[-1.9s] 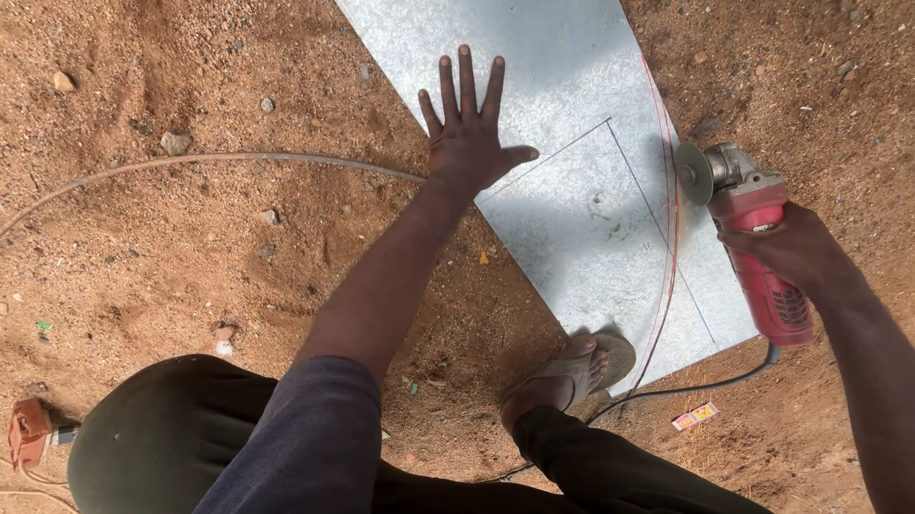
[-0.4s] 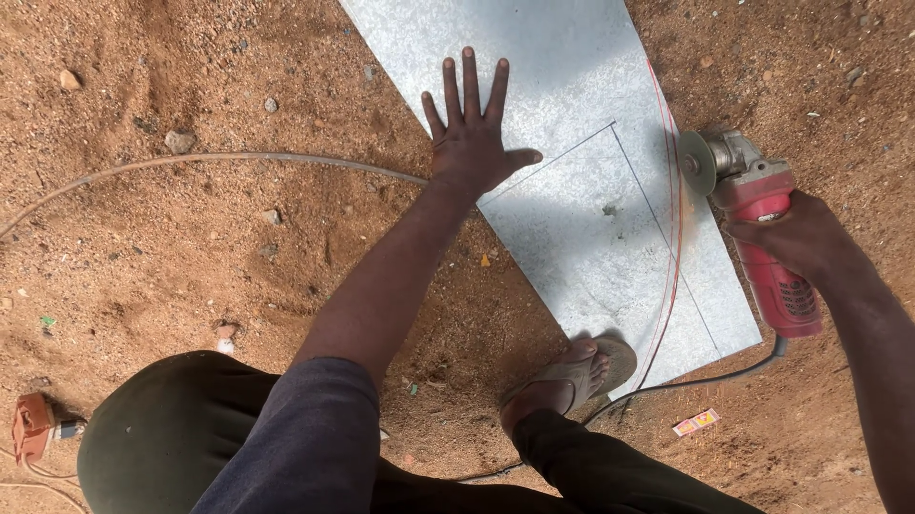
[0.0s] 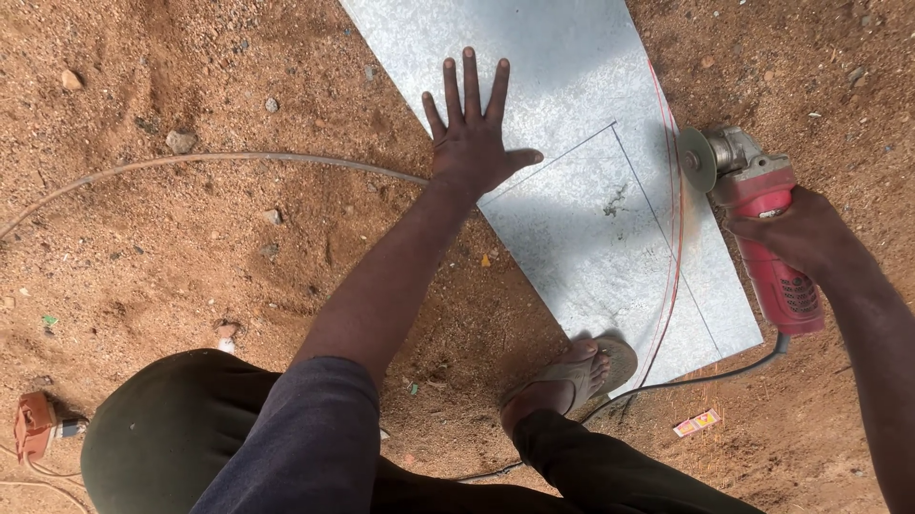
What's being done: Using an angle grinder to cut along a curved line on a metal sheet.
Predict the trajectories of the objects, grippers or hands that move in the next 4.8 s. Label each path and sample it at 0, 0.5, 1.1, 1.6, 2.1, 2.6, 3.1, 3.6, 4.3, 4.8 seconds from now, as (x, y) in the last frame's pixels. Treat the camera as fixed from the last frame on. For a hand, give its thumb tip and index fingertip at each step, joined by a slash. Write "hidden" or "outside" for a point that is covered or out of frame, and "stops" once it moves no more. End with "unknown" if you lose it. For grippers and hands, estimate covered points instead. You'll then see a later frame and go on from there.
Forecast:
red angle grinder: (762, 218) (764, 211) (763, 204) (764, 200) (763, 196) (759, 193) (756, 187) (756, 180) (760, 170) (762, 175)
right hand: (733, 229)/(751, 216) (735, 225)/(752, 210) (735, 218)/(754, 203) (736, 216)/(754, 199) (734, 212)/(753, 194) (730, 208)/(749, 190) (727, 202)/(743, 186) (727, 196)/(748, 179) (731, 182)/(749, 172) (732, 187)/(753, 173)

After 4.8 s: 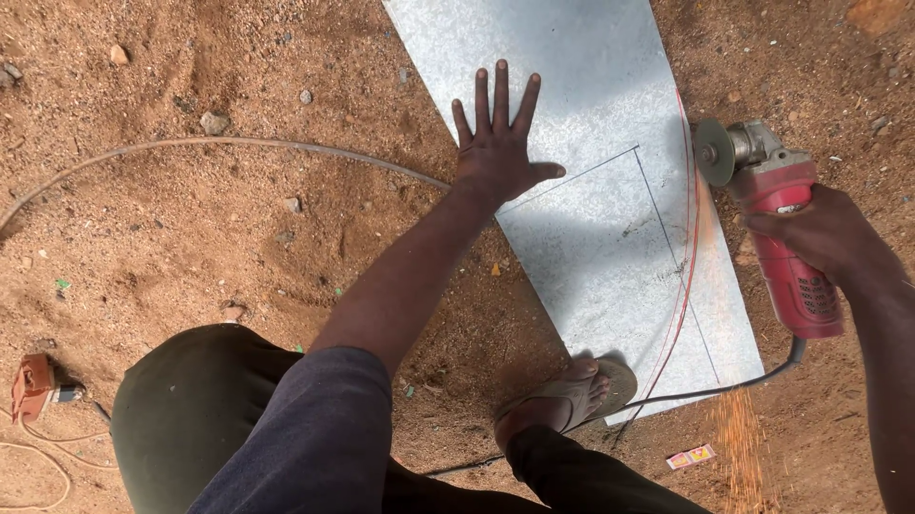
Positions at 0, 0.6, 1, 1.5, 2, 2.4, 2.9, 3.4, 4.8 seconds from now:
red angle grinder: (781, 216) (779, 245) (775, 238) (775, 253) (770, 251) (766, 252) (765, 258) (758, 266) (749, 330)
right hand: (750, 224)/(771, 212) (749, 253)/(765, 245) (746, 246)/(764, 234) (745, 263)/(762, 252) (741, 260)/(759, 245) (736, 262)/(757, 249) (736, 266)/(752, 252) (727, 274)/(741, 262) (719, 330)/(740, 317)

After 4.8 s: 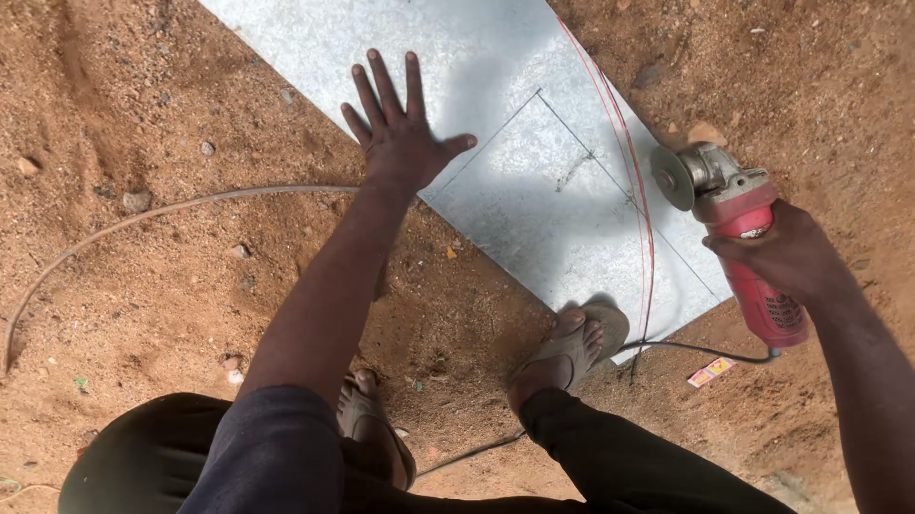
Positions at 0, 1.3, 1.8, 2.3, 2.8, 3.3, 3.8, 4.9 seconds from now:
red angle grinder: (743, 236) (720, 288) (720, 280) (719, 274) (721, 276) (720, 272) (724, 272) (726, 266)
right hand: (710, 246)/(733, 224) (693, 290)/(713, 277) (692, 283)/(712, 271) (690, 278)/(711, 266) (692, 279)/(712, 267) (694, 277)/(712, 264) (696, 278)/(715, 264) (695, 272)/(718, 257)

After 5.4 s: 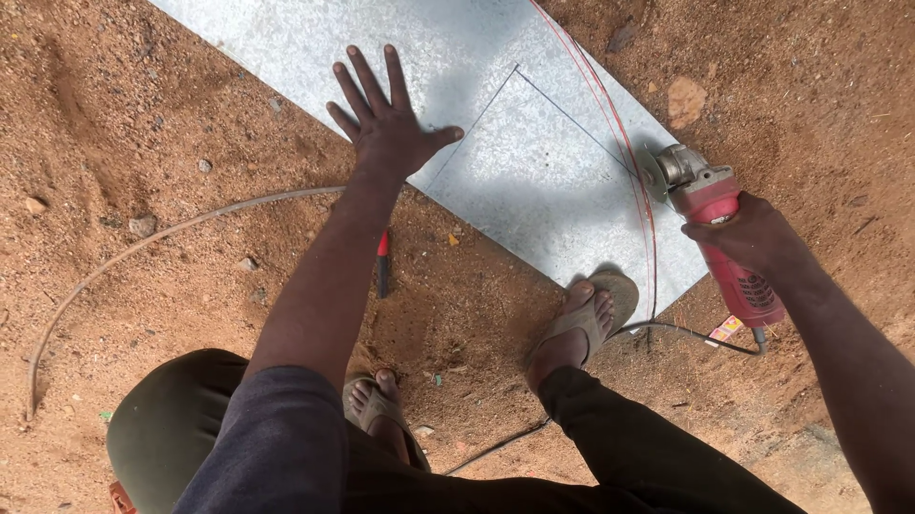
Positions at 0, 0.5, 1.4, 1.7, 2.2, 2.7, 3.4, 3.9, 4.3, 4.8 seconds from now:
red angle grinder: (716, 223) (717, 220) (718, 219) (717, 218) (715, 214) (715, 212) (713, 207) (712, 204) (717, 221) (715, 196)
right hand: (687, 232)/(706, 217) (688, 227)/(707, 212) (687, 228)/(707, 213) (686, 228)/(708, 214) (685, 225)/(707, 212) (683, 221)/(707, 207) (682, 216)/(705, 201) (683, 215)/(702, 200) (689, 231)/(704, 215) (685, 209)/(704, 192)

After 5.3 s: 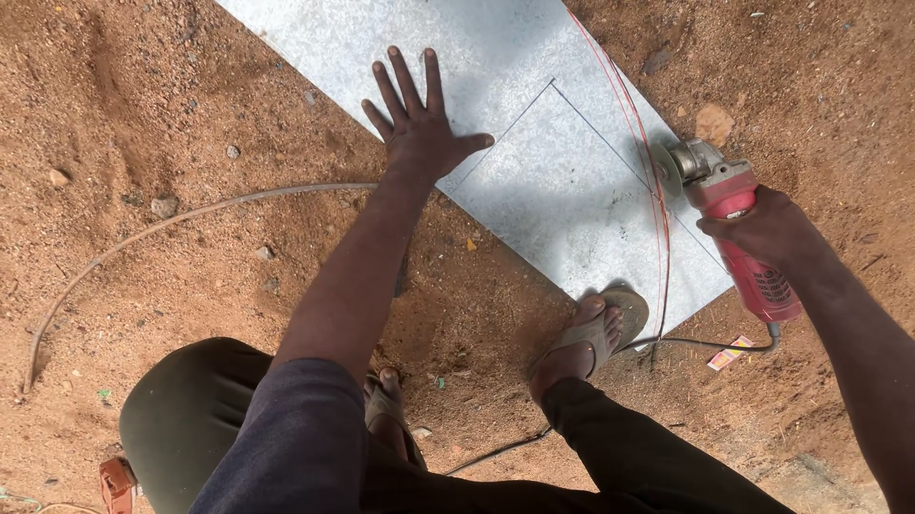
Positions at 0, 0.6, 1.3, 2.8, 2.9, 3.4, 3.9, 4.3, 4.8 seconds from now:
red angle grinder: (735, 220) (731, 218) (730, 215) (728, 189) (727, 188) (729, 190) (731, 192) (726, 191) (722, 177)
right hand: (703, 228)/(720, 214) (700, 226)/(718, 214) (700, 224)/(717, 210) (697, 200)/(718, 187) (698, 201)/(718, 187) (698, 202)/(717, 189) (699, 204)/(719, 189) (694, 201)/(716, 182) (692, 190)/(711, 174)

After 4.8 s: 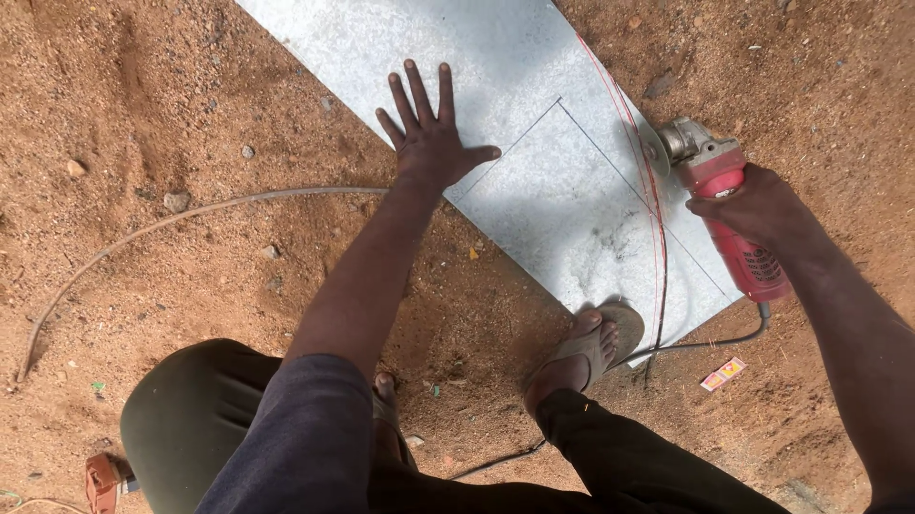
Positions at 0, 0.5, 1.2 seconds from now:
red angle grinder: (722, 200) (718, 196) (779, 231)
left hand: (501, 158)/(443, 64) (500, 160)/(443, 66) (509, 148)/(455, 50)
right hand: (694, 211)/(711, 197) (688, 206)/(706, 191) (760, 229)/(762, 214)

